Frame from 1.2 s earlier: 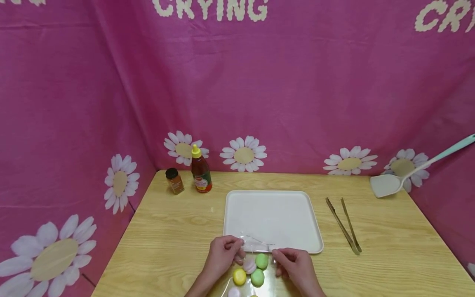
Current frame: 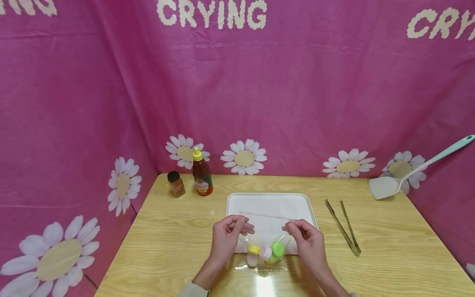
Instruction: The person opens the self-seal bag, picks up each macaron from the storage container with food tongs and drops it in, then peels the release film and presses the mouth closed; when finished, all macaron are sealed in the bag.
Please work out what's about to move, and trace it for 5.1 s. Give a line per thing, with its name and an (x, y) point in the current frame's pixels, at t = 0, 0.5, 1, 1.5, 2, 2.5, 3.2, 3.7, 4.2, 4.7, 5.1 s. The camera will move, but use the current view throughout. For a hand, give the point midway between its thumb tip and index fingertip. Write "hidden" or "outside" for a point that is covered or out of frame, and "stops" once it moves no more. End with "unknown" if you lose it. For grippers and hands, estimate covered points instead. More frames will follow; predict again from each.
left hand: (250, 217) (253, 208) (255, 204) (255, 204) (258, 206) (258, 206) (263, 208) stops
right hand: (288, 222) (291, 213) (292, 208) (296, 203) (279, 201) (258, 207) (260, 207) (263, 206) (262, 208) (264, 208) (270, 203)

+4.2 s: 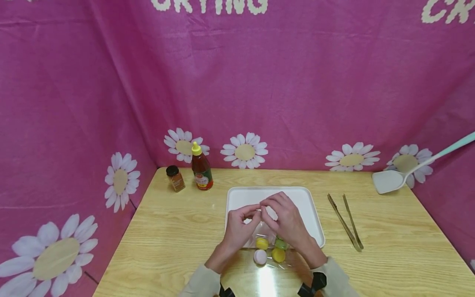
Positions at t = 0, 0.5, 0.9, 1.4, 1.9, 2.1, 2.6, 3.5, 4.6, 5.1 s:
thin release film strip: hidden hidden (266, 207) (273, 203) (279, 199) (284, 198) (288, 197) (309, 194) (285, 196) hidden
left hand: (264, 206) (265, 207) (265, 206) (261, 206) (258, 204) stops
right hand: (263, 205) (264, 204) (271, 200) (279, 197) (288, 192) (293, 189) (302, 186) (335, 177) (299, 185) (283, 201)

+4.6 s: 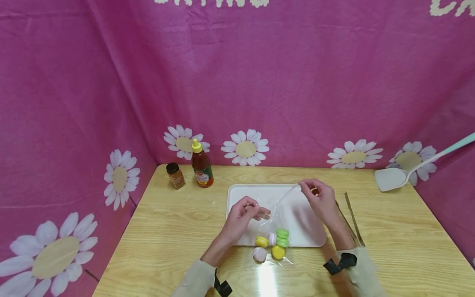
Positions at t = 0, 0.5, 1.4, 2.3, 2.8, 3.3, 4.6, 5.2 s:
left hand: (261, 204) (258, 204) (256, 202) (248, 195) (247, 199) (249, 202) (254, 203) (257, 204)
right hand: (301, 183) (284, 199) (279, 201) (289, 200) (289, 203) (287, 205) (283, 205) (264, 207)

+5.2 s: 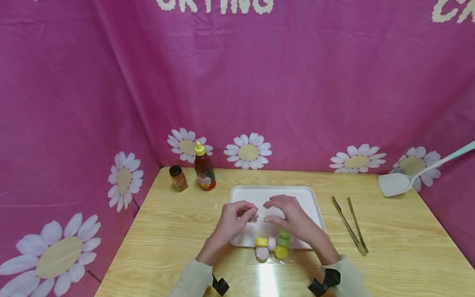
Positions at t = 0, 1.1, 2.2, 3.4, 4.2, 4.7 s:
clear self-seal bag of macarons: (271, 238) (271, 239) (270, 237) (265, 237) (257, 239) (244, 238)
left hand: (259, 207) (261, 207) (258, 207) (252, 201) (239, 205) (222, 209)
right hand: (266, 211) (260, 213) (276, 214) (284, 217) (277, 214) (263, 211)

